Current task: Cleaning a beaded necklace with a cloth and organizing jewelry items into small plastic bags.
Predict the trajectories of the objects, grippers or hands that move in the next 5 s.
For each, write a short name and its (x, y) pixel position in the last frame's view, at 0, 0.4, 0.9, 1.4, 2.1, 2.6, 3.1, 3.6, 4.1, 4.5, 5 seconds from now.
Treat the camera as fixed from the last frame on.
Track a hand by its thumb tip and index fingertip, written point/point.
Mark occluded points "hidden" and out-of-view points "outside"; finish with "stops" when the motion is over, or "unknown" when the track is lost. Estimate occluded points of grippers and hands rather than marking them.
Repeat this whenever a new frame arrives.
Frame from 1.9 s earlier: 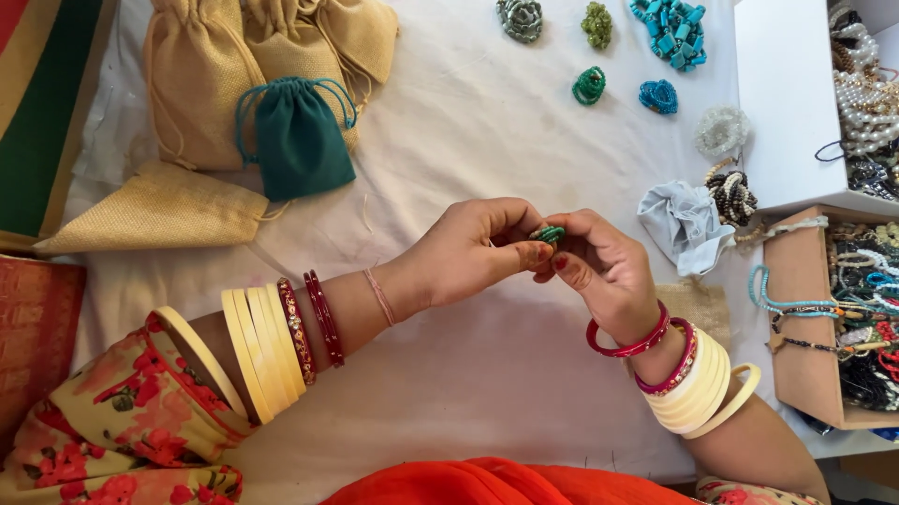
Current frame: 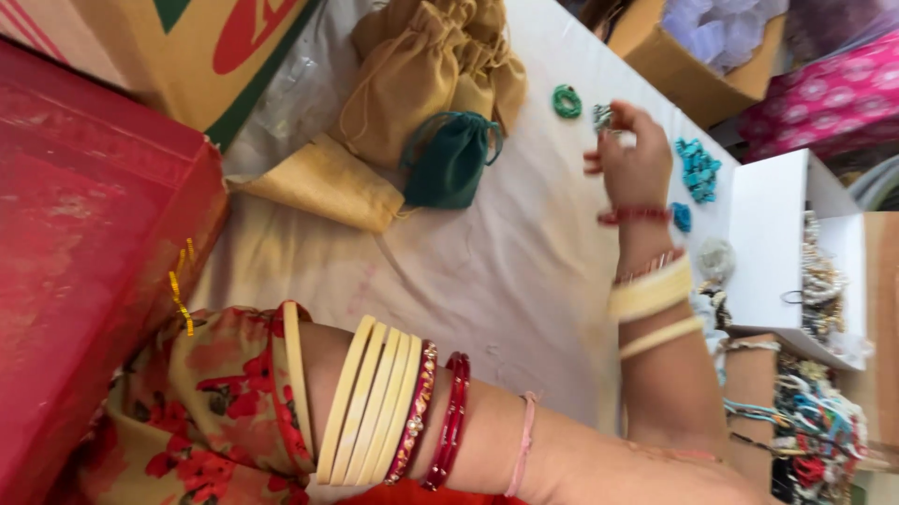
black and orange beaded necklace: (766, 446) (766, 446) (766, 446) outside (615, 379) (643, 353) (646, 334) (662, 356) (577, 381) (609, 368) (615, 363)
pale blue cleaning cloth: (711, 334) (711, 334) (711, 334) (711, 334) (711, 334) (701, 371) (566, 340) (565, 355) (584, 346) (670, 326) (670, 337)
left hand: outside (682, 368)/(694, 362) (636, 275)/(631, 275) (624, 285)/(619, 287) (619, 372)/(619, 356) (583, 411)/(582, 392) (563, 425)/(573, 423) (571, 443)/(573, 426) (579, 404)/(558, 385) (575, 399)/(544, 368) (565, 411)/(545, 363)
right hand: (605, 139)/(608, 111) (806, 395)/(829, 378) outside outside (669, 343)/(677, 331) (716, 392)/(726, 349) (619, 377)/(605, 348) (627, 386)/(607, 359) (643, 369)/(645, 348) (683, 351)/(687, 340) (691, 373)/(691, 350)

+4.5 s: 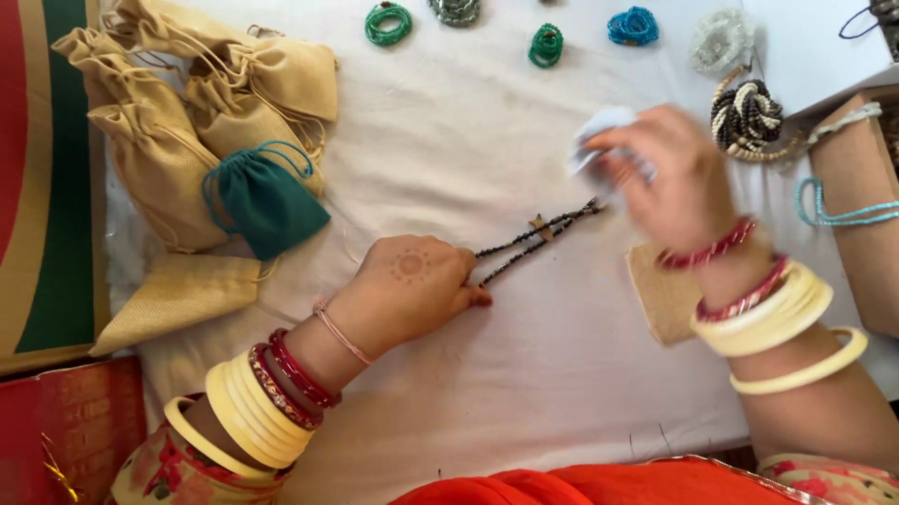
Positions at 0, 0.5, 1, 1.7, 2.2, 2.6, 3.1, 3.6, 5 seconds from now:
black and orange beaded necklace: (535, 237) (533, 230) (503, 242) (529, 223) (495, 234) (490, 251) (511, 233) (517, 219) (539, 204)
pale blue cleaning cloth: (604, 143) (623, 150) (557, 192) (625, 132) (536, 161) (507, 204) (571, 156) (610, 133) (661, 166)
left hand: (488, 295)/(449, 284) (471, 315)/(437, 282) (448, 281)/(435, 268) (445, 276)/(432, 268) (442, 269)/(448, 266) (446, 264)/(451, 277) (446, 286)/(451, 283) (442, 288)/(446, 284) (451, 259)/(451, 245)
right hand: (586, 176)/(581, 162) (627, 185)/(606, 164) (582, 209)/(548, 196) (620, 166)/(595, 140) (556, 196)/(523, 169) (525, 228)/(506, 207) (563, 192)/(552, 172) (595, 152)/(589, 131) (637, 171)/(631, 160)

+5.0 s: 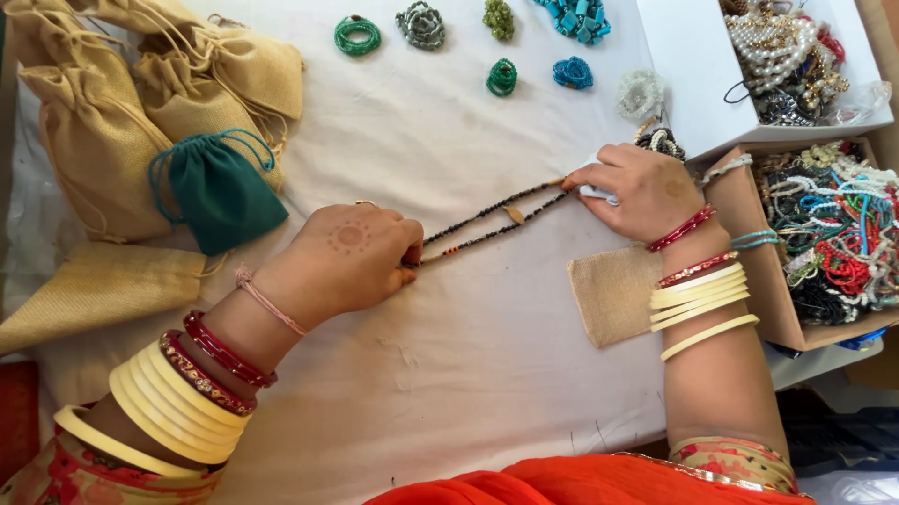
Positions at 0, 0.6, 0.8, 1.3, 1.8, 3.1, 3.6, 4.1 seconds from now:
black and orange beaded necklace: (492, 222) (503, 203) (487, 200) (485, 198) (476, 228) (492, 240) (514, 228) (497, 233)
pale blue cleaning cloth: (596, 191) (604, 172) (608, 163) (570, 143) (506, 147) (527, 156) (579, 139) (535, 140)
left hand: (408, 273)/(407, 259) (425, 243)/(415, 244) (418, 229)/(393, 209) (418, 249)/(400, 243) (445, 302)/(423, 297) (453, 301)/(430, 285) (450, 301)/(429, 291) (454, 322)/(420, 314)
right hand: (576, 195)/(571, 184) (588, 179)/(583, 169) (571, 160)/(590, 132) (580, 169)/(551, 140) (537, 177)/(498, 145) (537, 192)/(516, 160) (577, 170)/(569, 150) (542, 167)/(534, 150)

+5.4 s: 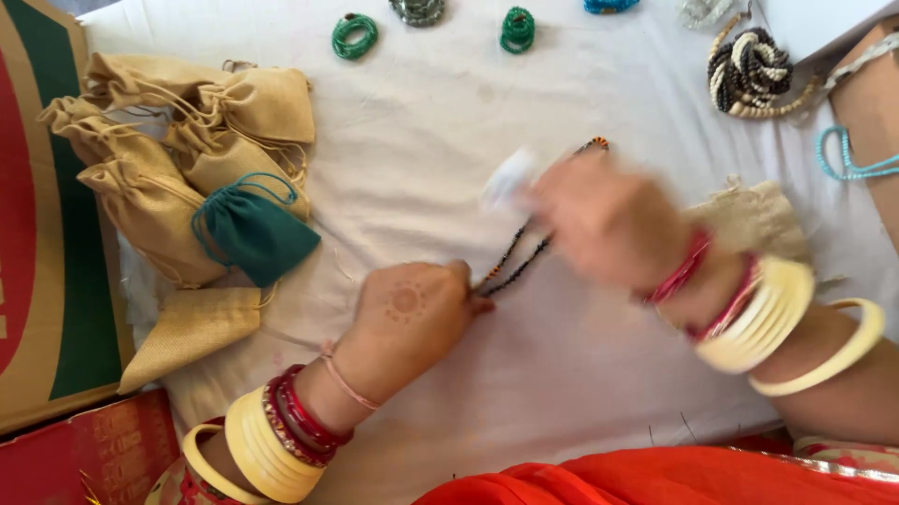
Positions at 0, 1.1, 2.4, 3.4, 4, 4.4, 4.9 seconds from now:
black and orange beaded necklace: (523, 245) (530, 288) (538, 158) (503, 184) (507, 190) (514, 203) (511, 199)
pale blue cleaning cloth: (511, 182) (601, 178) (493, 211) (514, 224) (521, 258) (599, 219) (549, 242)
left hand: (487, 303)/(454, 299) (522, 360)/(507, 328) (450, 260)/(450, 262) (492, 308)/(468, 294) (497, 277)/(477, 266) (490, 274)/(460, 280) (490, 270)/(456, 280)
right hand: (542, 207)/(531, 191) (586, 193)/(591, 185) (540, 213)/(506, 206) (548, 240)/(531, 227) (560, 266)/(530, 262) (621, 224)/(600, 213) (580, 244)/(555, 243)

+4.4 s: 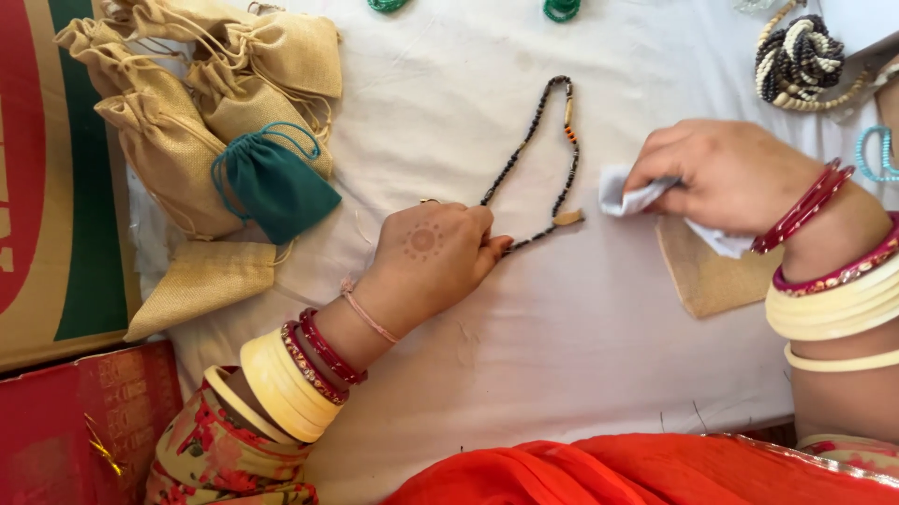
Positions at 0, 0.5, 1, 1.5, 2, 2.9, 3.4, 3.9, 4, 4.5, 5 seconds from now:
black and orange beaded necklace: (541, 168) (538, 163) (537, 161) (549, 135) (539, 154) (528, 181) (527, 180) (535, 170) (533, 172) (540, 153) (531, 159)
pale blue cleaning cloth: (628, 192) (574, 212) (559, 200) (554, 171) (552, 173) (586, 128) (621, 119) (559, 152) (593, 119) (543, 191) (536, 215)
left hand: (509, 242)/(476, 247) (509, 238)/(472, 247) (494, 226)/(469, 245) (522, 237)/(508, 222) (496, 262)/(487, 261) (498, 264)/(500, 259) (468, 288)/(469, 287) (502, 248)/(491, 239) (497, 257)/(488, 252) (511, 248)/(500, 227) (527, 267)/(506, 235)
right hand: (651, 199)/(630, 186) (607, 217)/(581, 214) (602, 191)/(574, 197) (595, 177)/(551, 174) (596, 178)/(551, 181) (610, 149)/(582, 134) (639, 134)/(603, 129) (591, 163)/(558, 161) (612, 141)/(585, 132) (575, 192)/(545, 194) (569, 207)/(543, 215)

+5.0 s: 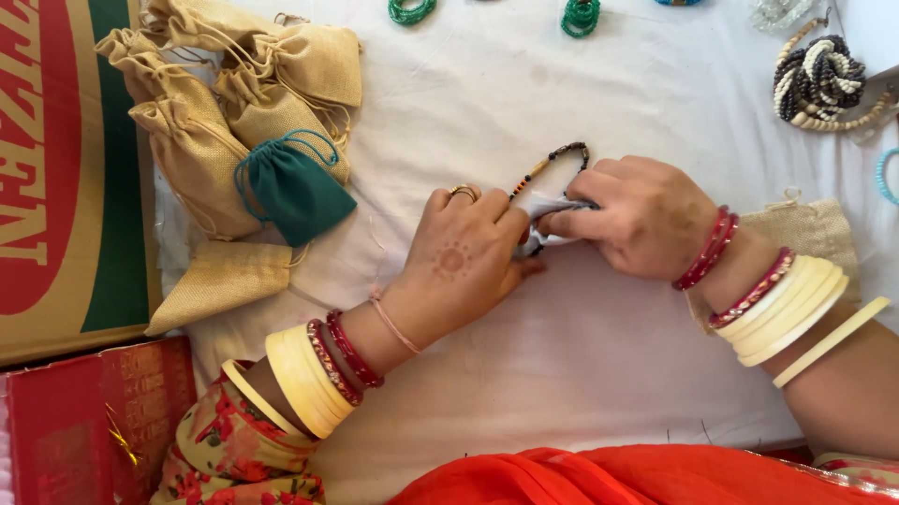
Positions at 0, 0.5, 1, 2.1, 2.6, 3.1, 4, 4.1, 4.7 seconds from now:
black and orange beaded necklace: (545, 168) (527, 169) (522, 197) (521, 225) (516, 236) (485, 265) (416, 203) (438, 188) (631, 54)
pale blue cleaning cloth: (548, 222) (549, 211) (555, 201) (560, 198) (561, 195) (722, 98) (661, 168) (661, 168) hidden
left hand: (538, 272)/(519, 241) (549, 275)/(519, 241) (526, 299)/(508, 275) (510, 307)/(495, 279) (519, 289)/(500, 267) (503, 232)/(478, 214) (436, 44)/(436, 29) (466, 24)/outside (553, 5)/outside
right hand: (580, 215)/(555, 222) (585, 210)/(555, 216) (583, 204)/(555, 211) (587, 203)/(551, 205) (587, 196)/(557, 199) (701, 100)/(719, 78) unknown

